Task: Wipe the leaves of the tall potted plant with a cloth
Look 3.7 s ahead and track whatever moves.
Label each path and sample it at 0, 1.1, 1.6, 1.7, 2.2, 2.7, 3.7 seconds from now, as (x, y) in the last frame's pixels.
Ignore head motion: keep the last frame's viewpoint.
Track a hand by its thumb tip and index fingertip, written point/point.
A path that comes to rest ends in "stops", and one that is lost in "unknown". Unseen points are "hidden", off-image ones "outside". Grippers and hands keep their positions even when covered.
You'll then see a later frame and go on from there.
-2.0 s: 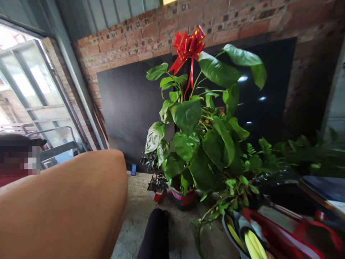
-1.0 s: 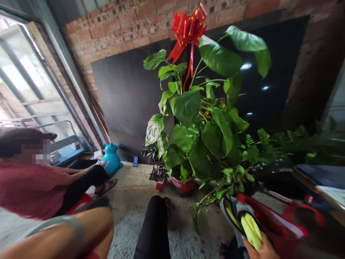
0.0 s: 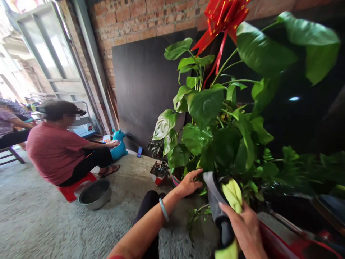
gray and yellow cloth: hidden (234, 194) (238, 195) (234, 165) (246, 149) (215, 177) (259, 191)
left hand: (203, 185)/(206, 169) (200, 184)/(200, 168) (187, 165)/(188, 157) (191, 161)/(193, 149) (197, 166)/(199, 152) (176, 161)/(173, 156) (205, 189)/(201, 173)

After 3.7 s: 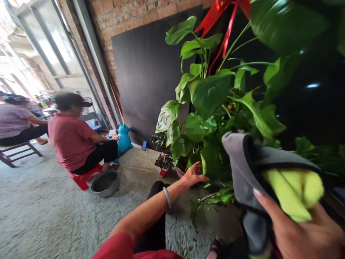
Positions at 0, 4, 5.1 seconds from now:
gray and yellow cloth: (267, 183) (280, 138) (252, 188)
left hand: (209, 181)/(205, 165) (235, 151)/(236, 154) (223, 161)/(228, 148)
right hand: (258, 189)/(271, 180) (280, 159)/(295, 156) (257, 181)/(261, 179)

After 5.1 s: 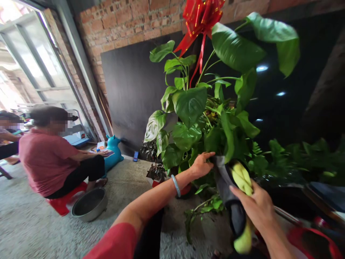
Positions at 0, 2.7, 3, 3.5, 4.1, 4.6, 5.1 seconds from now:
gray and yellow cloth: (236, 191) (246, 185) (204, 152) (211, 168) (199, 184) (199, 176) (235, 181)
left hand: (209, 166)/(213, 153) (197, 164)/(193, 152) (192, 168)/(193, 154) (195, 173)/(197, 159) (171, 161)/(170, 160) (176, 167)/(175, 168) (194, 183)/(192, 170)
right hand: (238, 183)/(242, 180) (237, 192)/(246, 180) (205, 163)/(210, 160) (208, 173)/(214, 171) (196, 190)/(201, 184) (197, 185)/(202, 176) (228, 191)/(237, 184)

